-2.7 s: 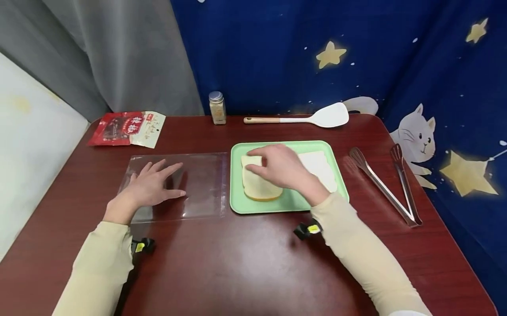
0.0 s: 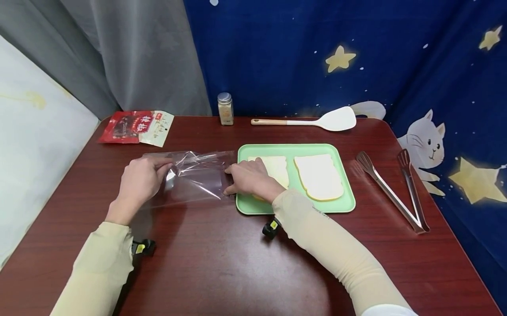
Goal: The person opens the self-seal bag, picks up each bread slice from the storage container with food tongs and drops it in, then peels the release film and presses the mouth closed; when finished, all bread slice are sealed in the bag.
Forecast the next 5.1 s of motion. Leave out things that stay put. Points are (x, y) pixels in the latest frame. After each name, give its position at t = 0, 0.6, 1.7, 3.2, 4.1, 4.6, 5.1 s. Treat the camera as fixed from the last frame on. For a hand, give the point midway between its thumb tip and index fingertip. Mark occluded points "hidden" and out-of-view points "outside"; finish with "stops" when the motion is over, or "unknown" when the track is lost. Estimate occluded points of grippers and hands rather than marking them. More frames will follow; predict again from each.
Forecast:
metal food tongs: (399, 190) (399, 190) (399, 190) (397, 190) (343, 178) (300, 209) (294, 213)
left hand: (166, 164) (154, 154) (164, 164) (167, 167) stops
right hand: (219, 183) (219, 184) (260, 158) (401, 187) (347, 186) (305, 213) (297, 216)

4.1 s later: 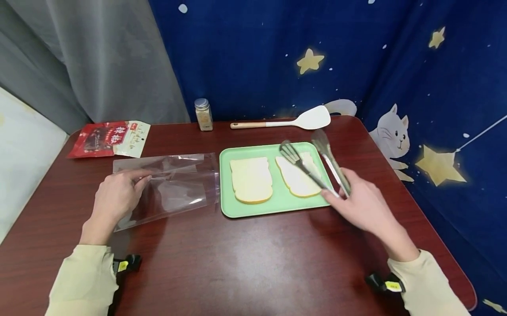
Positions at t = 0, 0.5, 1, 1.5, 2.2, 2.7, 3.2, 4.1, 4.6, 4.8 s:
yellowish bread slice: (252, 180) (252, 180) (252, 180) (254, 179) (254, 178) (254, 178) (254, 178) (244, 171) (232, 174) (228, 176)
metal food tongs: (321, 173) (282, 206) (277, 211) (278, 208) (278, 203) (282, 204) (282, 204) (278, 198) (272, 193) (269, 193)
right hand: (326, 181) (288, 210) (280, 213) (283, 212) (282, 207) (285, 212) (285, 211) (282, 209) (280, 203) (279, 201)

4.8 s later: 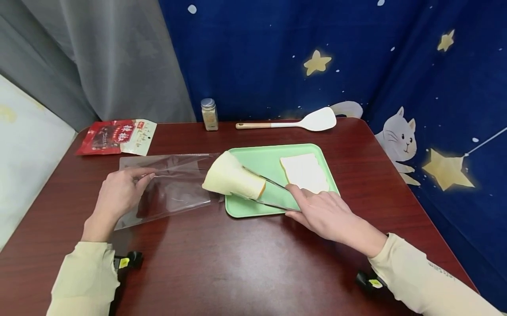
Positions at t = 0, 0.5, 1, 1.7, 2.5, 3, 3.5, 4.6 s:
yellowish bread slice: (234, 176) (228, 185) (222, 189) (206, 188) (190, 190) (176, 191) (163, 194) (152, 195)
metal food tongs: (274, 194) (270, 196) (263, 193) (249, 188) (233, 187) (219, 187) (206, 188) (193, 188)
right hand: (284, 202) (281, 202) (276, 197) (259, 190) (241, 189) (228, 189) (214, 190) (201, 189)

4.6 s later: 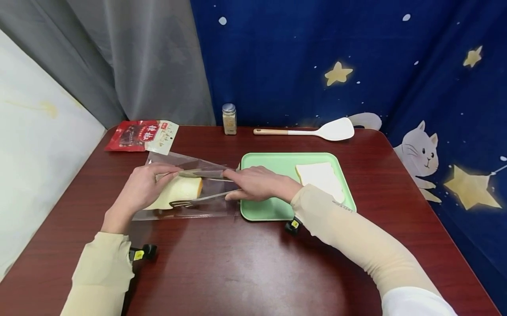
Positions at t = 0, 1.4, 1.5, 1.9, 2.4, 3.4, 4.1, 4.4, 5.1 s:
metal food tongs: (212, 189) (209, 186) (209, 186) (218, 188) (242, 189) (334, 195) (343, 209) (340, 207) (341, 205)
right hand: (219, 190) (214, 185) (215, 185) (224, 187) (251, 191) (339, 201) (349, 217) (344, 218) (344, 216)

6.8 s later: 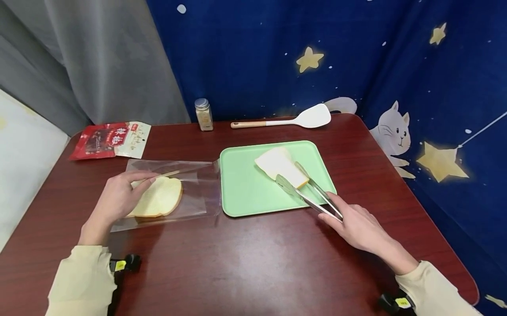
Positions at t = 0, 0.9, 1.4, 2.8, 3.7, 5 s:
white bread slice: (282, 169) (244, 176) (224, 188) (181, 190) (160, 193) (160, 189)
metal food tongs: (314, 195) (287, 197) (272, 202) (229, 190) (203, 189) (203, 186)
right hand: (319, 206) (301, 212) (284, 212) (243, 194) (220, 192) (220, 190)

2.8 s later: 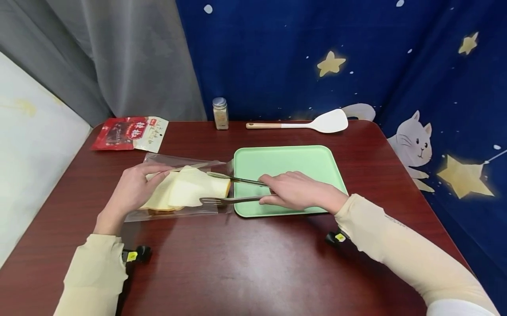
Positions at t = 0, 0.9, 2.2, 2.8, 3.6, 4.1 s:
white bread slice: (197, 187) (177, 188) (177, 185) (169, 187) stops
metal food tongs: (243, 190) (218, 187) (218, 184) (208, 185) (204, 186) (201, 186)
right hand: (257, 195) (234, 192) (234, 189) (222, 188) (217, 188) (215, 189)

